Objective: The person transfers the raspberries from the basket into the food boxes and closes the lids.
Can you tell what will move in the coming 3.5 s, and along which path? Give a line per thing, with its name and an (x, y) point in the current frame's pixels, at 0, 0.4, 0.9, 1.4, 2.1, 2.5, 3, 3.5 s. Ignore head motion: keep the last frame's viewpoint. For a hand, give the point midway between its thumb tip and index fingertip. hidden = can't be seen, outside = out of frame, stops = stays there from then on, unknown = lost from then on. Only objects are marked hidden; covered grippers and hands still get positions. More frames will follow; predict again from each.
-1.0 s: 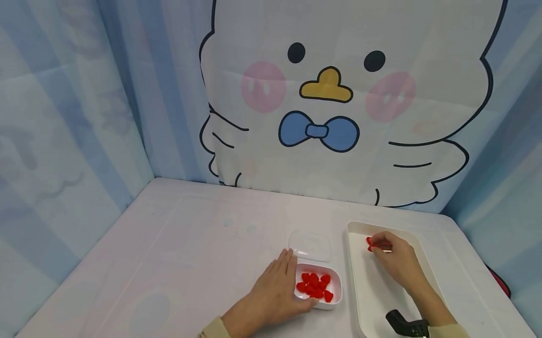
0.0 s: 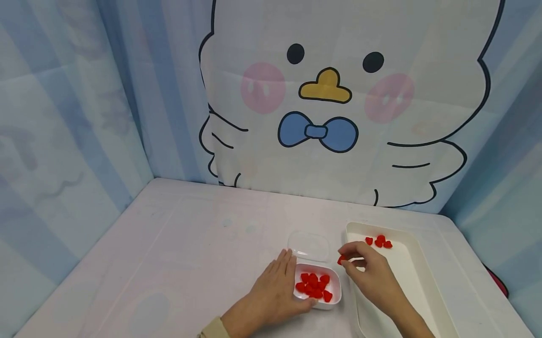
red raspberry: (341, 260) (329, 269) (322, 271) (316, 276) hidden hidden hidden hidden
right hand: (341, 255) (328, 264) (322, 267) (315, 269) (319, 265) (334, 254) (361, 243) (374, 238)

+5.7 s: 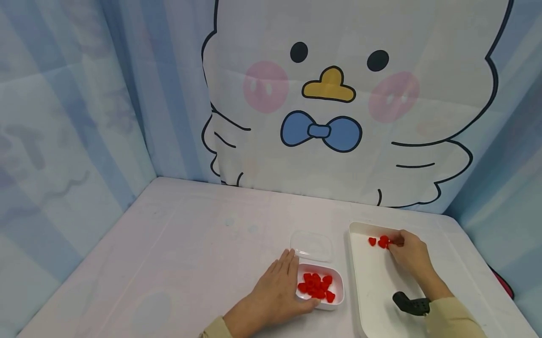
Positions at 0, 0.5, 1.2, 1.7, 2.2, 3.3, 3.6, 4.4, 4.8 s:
red raspberry: (390, 244) (391, 246) (389, 248) (381, 248) (371, 251) (342, 259) (334, 264) (326, 274) hidden
right hand: (391, 241) (392, 243) (390, 245) (382, 244) (372, 245) (342, 255) (334, 261) (329, 267) (337, 260)

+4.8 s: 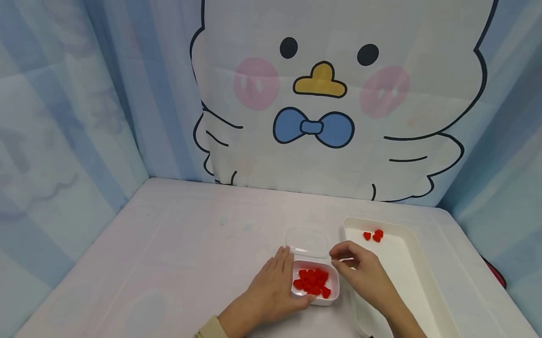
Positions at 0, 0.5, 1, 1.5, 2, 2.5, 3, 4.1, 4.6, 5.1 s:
red raspberry: (379, 233) (379, 233) (379, 233) (379, 233) (380, 234) (379, 234) (379, 235) (380, 241) (374, 239) (366, 241)
right hand: (331, 256) (353, 241) (370, 234) (381, 233) (380, 233) (380, 235) (381, 235) (381, 239) (376, 237) (367, 237)

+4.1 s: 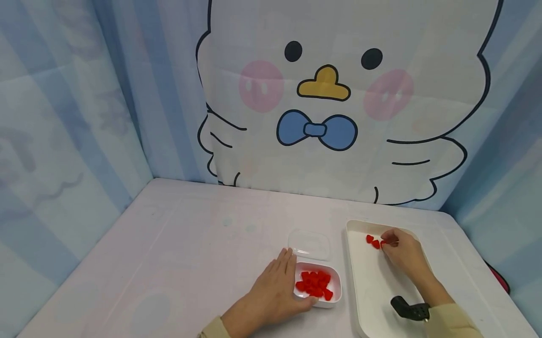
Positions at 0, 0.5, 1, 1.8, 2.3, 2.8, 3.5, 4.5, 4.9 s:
red raspberry: (383, 243) (377, 242) (368, 243) (346, 258) (331, 268) (322, 276) hidden hidden hidden
right hand: (383, 241) (378, 240) (369, 240) (345, 254) (331, 265) (322, 272) (329, 263) (368, 239) (378, 237)

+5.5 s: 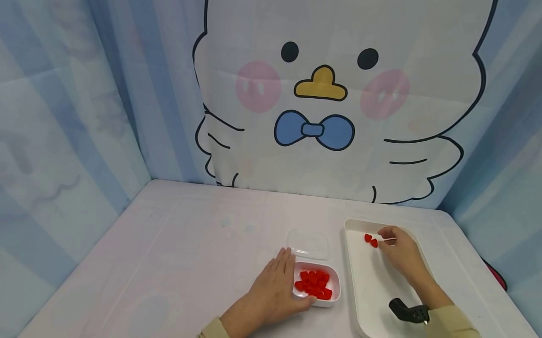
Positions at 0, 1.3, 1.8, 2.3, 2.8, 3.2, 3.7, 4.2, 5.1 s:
red raspberry: (373, 243) (373, 242) (373, 242) (366, 241) (358, 244) (349, 249) (337, 261) (327, 270) (324, 282)
right hand: (380, 238) (375, 239) (375, 239) (368, 238) (358, 239) (349, 246) (337, 257) (328, 267) (324, 274)

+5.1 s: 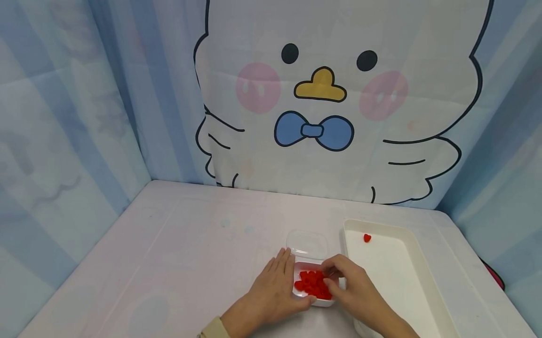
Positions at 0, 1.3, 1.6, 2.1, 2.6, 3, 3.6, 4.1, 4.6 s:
right hand: (324, 274) (358, 244) (365, 240) (376, 241) (377, 237) (374, 235) stops

